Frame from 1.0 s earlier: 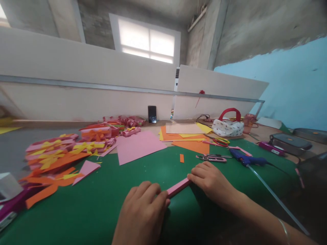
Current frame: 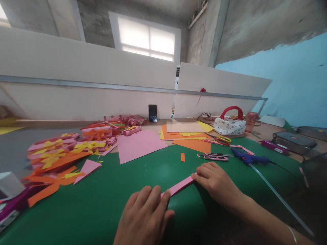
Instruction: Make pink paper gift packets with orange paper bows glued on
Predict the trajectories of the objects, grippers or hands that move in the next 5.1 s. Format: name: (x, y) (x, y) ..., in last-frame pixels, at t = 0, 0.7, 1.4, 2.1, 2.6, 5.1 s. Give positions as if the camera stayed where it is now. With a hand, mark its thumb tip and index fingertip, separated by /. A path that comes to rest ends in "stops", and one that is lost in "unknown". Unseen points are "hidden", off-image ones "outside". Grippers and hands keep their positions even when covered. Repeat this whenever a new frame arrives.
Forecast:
folded pink paper strip: (173, 190) (169, 193) (170, 192) (171, 191) (169, 192) (170, 200)
right hand: (196, 178)/(194, 180) (196, 180)/(193, 181) (194, 181)/(191, 182) (195, 182)/(192, 182) (204, 178)/(196, 178) (190, 191)/(193, 189)

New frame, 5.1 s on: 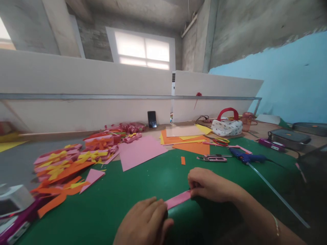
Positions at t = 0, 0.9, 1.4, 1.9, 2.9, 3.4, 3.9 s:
folded pink paper strip: (173, 202) (132, 150) (130, 153) (118, 147) (115, 145) (116, 146) (125, 148)
small metal thread snips: (214, 159) (206, 159) (182, 144) (148, 137) (151, 148) (151, 149) (158, 148)
left hand: (166, 209)/(169, 198) (154, 157)/(153, 160) (157, 159)/(154, 158) (149, 149)/(147, 151) (150, 149)/(149, 151) (150, 150)/(149, 152) (155, 155)/(154, 158)
right hand: (191, 192)/(194, 190) (215, 160)/(209, 163) (189, 146)/(184, 147) (150, 141)/(149, 147) (153, 153)/(151, 161) (153, 153)/(154, 162) (152, 156)/(157, 158)

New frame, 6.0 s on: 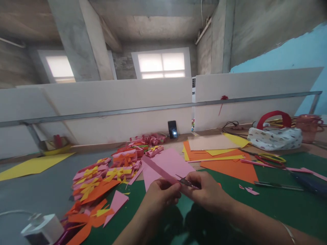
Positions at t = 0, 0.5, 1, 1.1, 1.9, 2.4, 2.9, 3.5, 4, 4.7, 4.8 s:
folded pink paper strip: (169, 178) (177, 185) (184, 188) (189, 191) (185, 191) (186, 191) (187, 193) (189, 194) (193, 199) (199, 207) (200, 208)
small metal thread snips: (187, 182) (193, 182) (196, 178) (196, 177) (185, 174) (180, 181) stops
left hand: (185, 186)/(183, 187) (176, 174)/(174, 178) (155, 163)/(156, 160) (163, 168)/(162, 162) (175, 176)/(172, 176) (181, 180)/(178, 182) unknown
right hand: (183, 190)/(190, 194) (190, 192)/(193, 195) (192, 190)/(195, 192) (192, 189)/(195, 191) (184, 177)/(182, 184) (182, 185)/(179, 195) (182, 186)/(179, 199) (183, 185)/(181, 200) (183, 186)/(181, 200) (182, 186)/(178, 199) (182, 186)/(178, 199)

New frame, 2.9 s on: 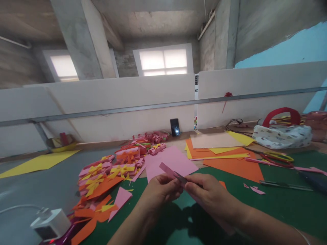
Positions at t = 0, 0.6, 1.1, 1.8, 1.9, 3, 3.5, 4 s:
folded pink paper strip: (191, 191) (192, 193) (196, 197) (202, 205) (203, 206) (206, 210) (206, 212) (207, 215)
right hand: (185, 184)/(182, 197) (186, 183)/(184, 198) (186, 184)/(184, 198) (185, 184)/(181, 197) (185, 185)/(181, 197) (185, 187)/(182, 203) stops

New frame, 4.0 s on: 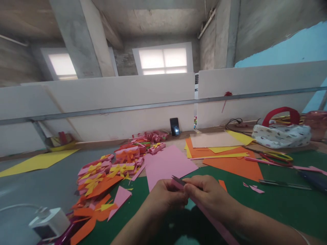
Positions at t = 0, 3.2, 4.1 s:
folded pink paper strip: (207, 214) (175, 171) (172, 181)
small metal thread snips: (181, 182) (196, 184) (202, 169)
left hand: (194, 192)/(189, 199) (164, 167)/(163, 164) (180, 174)/(179, 180)
right hand: (184, 187)/(181, 204) (189, 185)/(197, 192) (190, 170)/(191, 178)

